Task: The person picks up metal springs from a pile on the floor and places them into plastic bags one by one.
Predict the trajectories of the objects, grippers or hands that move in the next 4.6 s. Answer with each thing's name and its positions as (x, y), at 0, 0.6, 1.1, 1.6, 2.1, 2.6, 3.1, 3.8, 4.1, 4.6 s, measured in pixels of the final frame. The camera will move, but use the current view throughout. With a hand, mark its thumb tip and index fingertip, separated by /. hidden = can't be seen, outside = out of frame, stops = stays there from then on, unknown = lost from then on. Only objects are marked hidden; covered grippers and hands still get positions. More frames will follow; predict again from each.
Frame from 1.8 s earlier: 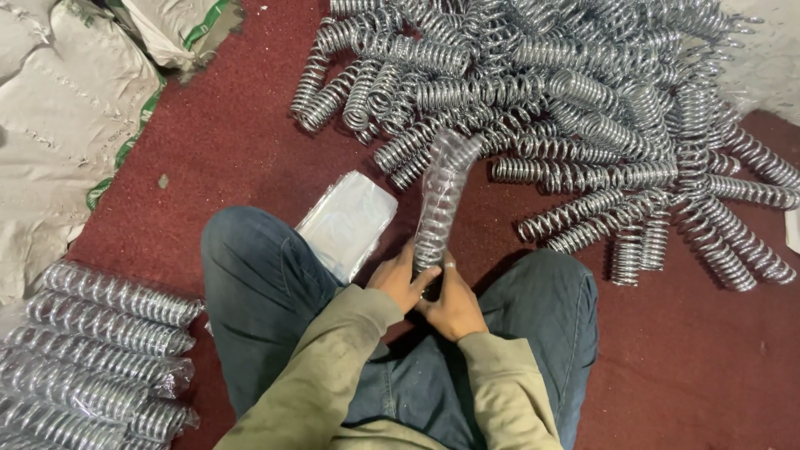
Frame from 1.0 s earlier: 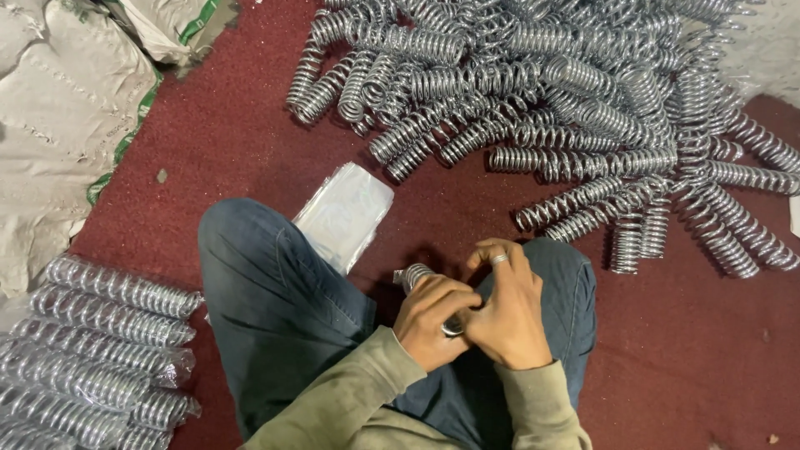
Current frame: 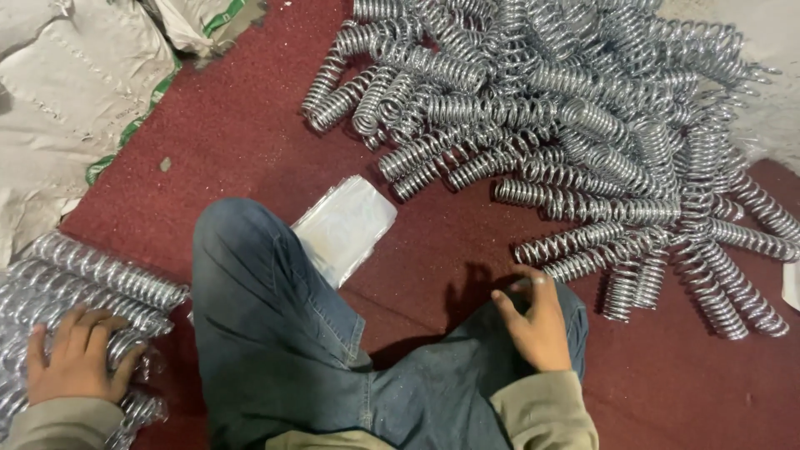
metal spring in clear bag: (78, 335) (59, 333) stops
chrome coil spring: (569, 243) (519, 239) (436, 274) (442, 276) (442, 276) (442, 276) (432, 269) (422, 284) (431, 317) (436, 348)
clear plastic bag: hidden (349, 227) (349, 223) (430, 376) (441, 414) (458, 313) (430, 271) (422, 280) (431, 313) (436, 346)
left hand: (137, 352)/(117, 330) (340, 212)/(318, 201) (324, 187)/(330, 185) (401, 307)/(425, 318) (419, 320)/(429, 362) (436, 247)/(437, 250) (395, 275)/(399, 252) (431, 357)/(413, 282) (451, 311)/(458, 294) (455, 375)/(458, 298)
right hand: (497, 294)/(511, 271) (522, 221)/(534, 215) (428, 259)/(453, 237) (498, 318)/(493, 312) (460, 336)/(464, 349) (465, 262)/(459, 267) (440, 294)/(442, 280) (432, 320)/(428, 290) (439, 302)/(433, 295) (459, 318)/(453, 312)

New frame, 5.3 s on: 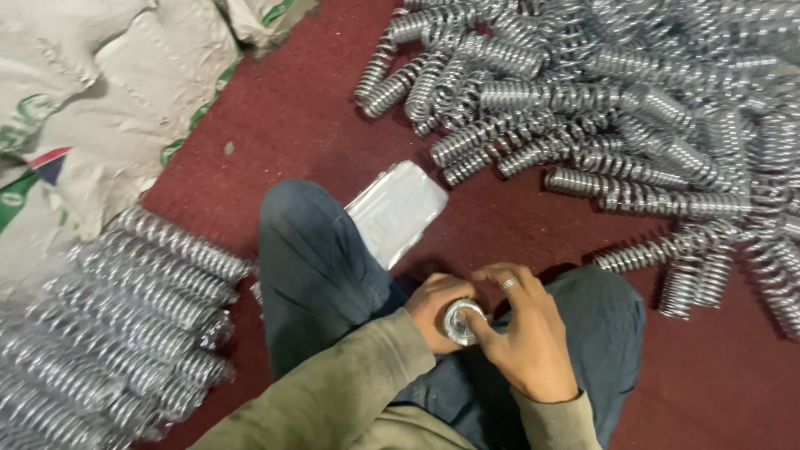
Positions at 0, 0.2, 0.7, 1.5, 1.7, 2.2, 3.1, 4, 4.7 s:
chrome coil spring: (460, 319) (383, 295) (68, 374) (130, 315) stops
chrome coil spring: (656, 250) (656, 250) (656, 250) (600, 232) (593, 224) (550, 225) (478, 255) stops
clear plastic bag: (460, 319) (385, 298) (68, 374) (130, 315) stops
clear plastic bag: hidden hidden hidden hidden hidden (398, 212) (452, 364) (445, 392) (480, 273)
left hand: (481, 343)/(479, 308) (426, 312)/(421, 289) (172, 373)/(132, 337) (327, 216)/(311, 200) (341, 198)/(334, 196) (381, 200)/(369, 193) (437, 308)/(460, 315) (466, 321)/(472, 347) (458, 238)/(457, 244)
right hand: (466, 307)/(476, 278) (465, 314)/(480, 269) (583, 308)/(595, 291) (536, 237)/(556, 222) (609, 225)/(641, 226) (548, 227)/(580, 230) (536, 285)/(522, 288) (498, 329)/(502, 340) (487, 251)/(480, 251)

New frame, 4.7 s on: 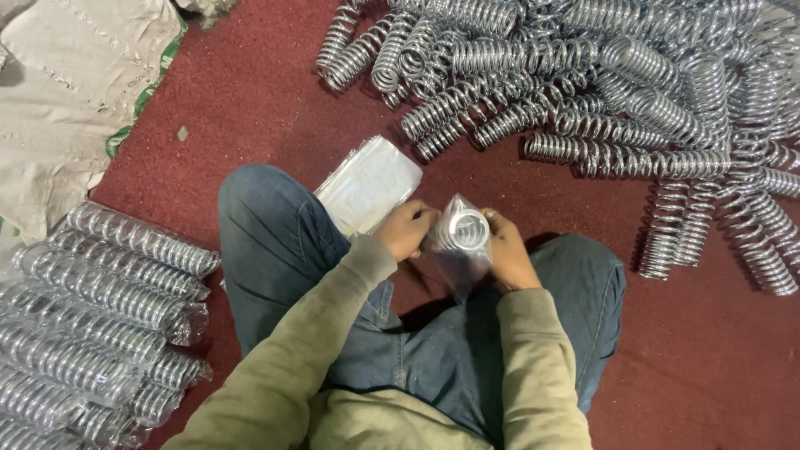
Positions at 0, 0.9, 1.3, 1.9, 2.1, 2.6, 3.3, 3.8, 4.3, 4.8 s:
chrome coil spring: (458, 231) (458, 220) (438, 277) (430, 274) (425, 276) (93, 295) (88, 311) stops
chrome coil spring: (655, 162) (655, 162) (655, 162) (655, 162) (655, 162) (655, 162) (660, 158) (520, 213) (453, 233) (454, 233)
clear plastic bag: (459, 247) (463, 212) (440, 275) (430, 273) (425, 275) (93, 295) (88, 311) stops
clear plastic bag: hidden hidden hidden hidden hidden hidden hidden (373, 189) (372, 177) (449, 332)
left hand: (435, 211)/(435, 217) (444, 251)/(434, 217) (449, 324)/(435, 262) (476, 300)/(476, 302) (436, 291)/(444, 261) (157, 314)/(108, 284) (308, 228)/(296, 202) (370, 180)/(340, 160) (347, 138)/(356, 133) (428, 270)/(457, 255)
right hand: (465, 223)/(459, 224) (429, 268)/(448, 232) (456, 278)/(451, 264) (469, 295)/(456, 254) (440, 289)/(442, 254) (456, 298)/(453, 284) (587, 165)/(626, 153) (564, 219)/(549, 197) (460, 230)/(468, 183) (508, 260)/(494, 267)

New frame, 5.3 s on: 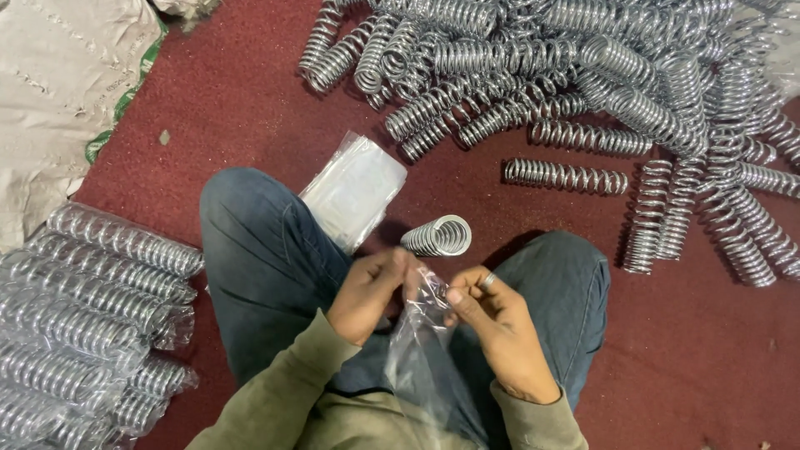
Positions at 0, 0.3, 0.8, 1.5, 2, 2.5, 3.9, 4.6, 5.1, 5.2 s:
chrome coil spring: (436, 238) (436, 238) (436, 238) (442, 216) (402, 298) (420, 330) (48, 319) hidden hidden hidden
chrome coil spring: (565, 176) (565, 176) (565, 176) (565, 176) (565, 176) (565, 176) (562, 178) (461, 217) (446, 241) (446, 241)
clear plastic bag: (421, 344) (467, 300) (475, 280) (449, 202) (417, 293) (426, 327) (48, 319) hidden hidden hidden
clear plastic bag: hidden hidden hidden hidden hidden hidden hidden (350, 191) (395, 259) (399, 310)
left hand: (403, 258)/(413, 291) (422, 224)/(430, 237) (400, 229)/(402, 242) (433, 259)/(423, 229) (446, 296)/(453, 254) (486, 343)/(479, 318) (231, 284)/(203, 267) (311, 169)/(308, 163) (366, 253)/(380, 234) (405, 293)/(404, 269)
right hand: (457, 288)/(454, 294) (473, 224)/(471, 227) (437, 235)/(436, 230) (415, 272)/(444, 230) (433, 283)/(429, 280) (477, 319)/(458, 271) (518, 198)/(520, 166) (469, 205)/(495, 205) (401, 288)/(437, 225) (418, 302)/(425, 273)

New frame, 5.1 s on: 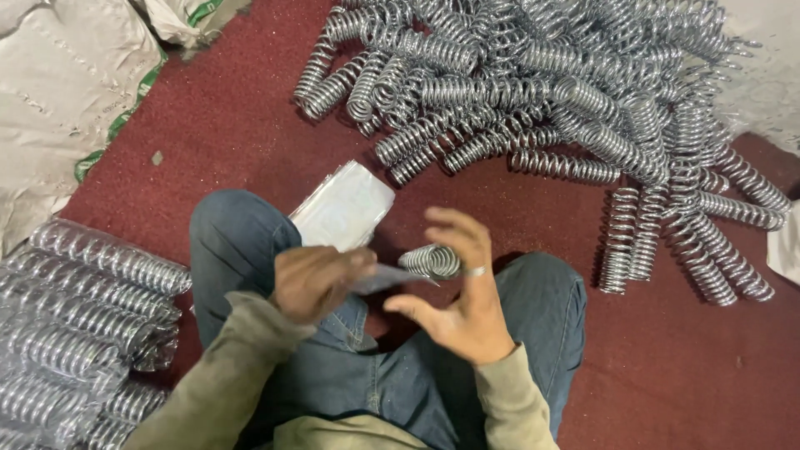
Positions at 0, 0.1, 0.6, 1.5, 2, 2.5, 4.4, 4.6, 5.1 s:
chrome coil spring: (429, 261) (429, 261) (429, 261) (429, 261) (429, 261) (413, 244) (134, 332) hidden hidden
chrome coil spring: (619, 240) (619, 240) (619, 240) (619, 240) (619, 240) (619, 240) (611, 225) (604, 212) (424, 265)
clear plastic bag: (381, 278) (386, 324) (444, 374) (445, 274) (431, 261) (418, 238) (119, 341) hidden hidden
left hand: (354, 272)/(367, 254) (391, 309)/(390, 286) (439, 339)/(440, 335) (421, 242)/(419, 256) (398, 268)/(404, 246) (425, 288)/(403, 246) (167, 342)/(131, 308) (272, 209)/(247, 193) (312, 194)/(312, 193)
right hand: (387, 304)/(421, 244) (404, 315)/(410, 288) (469, 316)/(478, 328) (449, 248)/(439, 256) (419, 285)/(435, 261) (404, 314)/(429, 259) (576, 263)/(611, 270) (623, 204)/(588, 205) (394, 283)/(407, 254)

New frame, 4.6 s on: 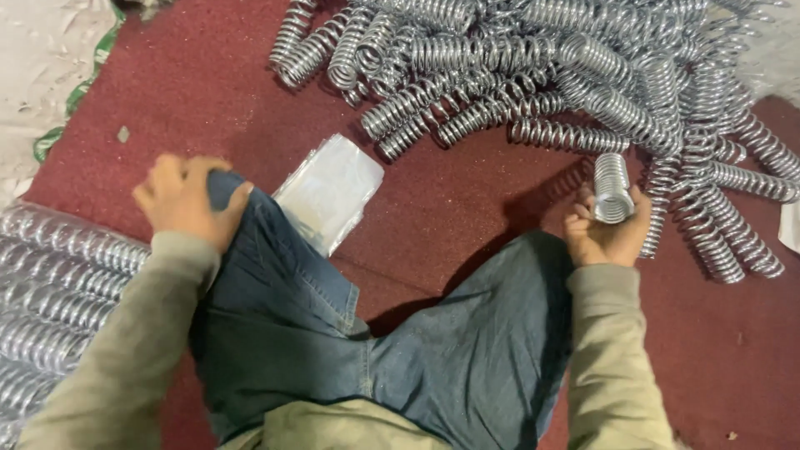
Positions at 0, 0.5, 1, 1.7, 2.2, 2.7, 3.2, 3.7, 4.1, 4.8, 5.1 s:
chrome coil spring: (611, 188) (415, 248) (407, 263) (407, 263) (407, 263) (407, 263) (423, 266) (424, 263) stops
clear plastic bag: hidden (333, 196) (399, 247) (408, 383) (383, 383) (412, 313) (451, 278) (417, 273) (424, 268) (427, 278) (437, 276)
left hand: (249, 190)/(221, 173) (298, 171)/(297, 169) (396, 220)/(400, 203) (352, 284)/(361, 318) (400, 313)/(401, 345) (410, 254)/(411, 266) (395, 263)/(403, 267) (385, 259)/(394, 271) (389, 266)/(394, 276) (380, 265)/(383, 272) (380, 259)/(375, 253)
right hand: (633, 178)/(594, 179) (383, 267)/(397, 236) (414, 264)/(466, 223) (431, 316)/(431, 330) (436, 321)/(436, 332) (452, 257)/(450, 259) (452, 237)/(444, 239) (438, 240)/(427, 246) (430, 238)/(425, 239) (430, 263)/(439, 261) (426, 279)/(429, 288)

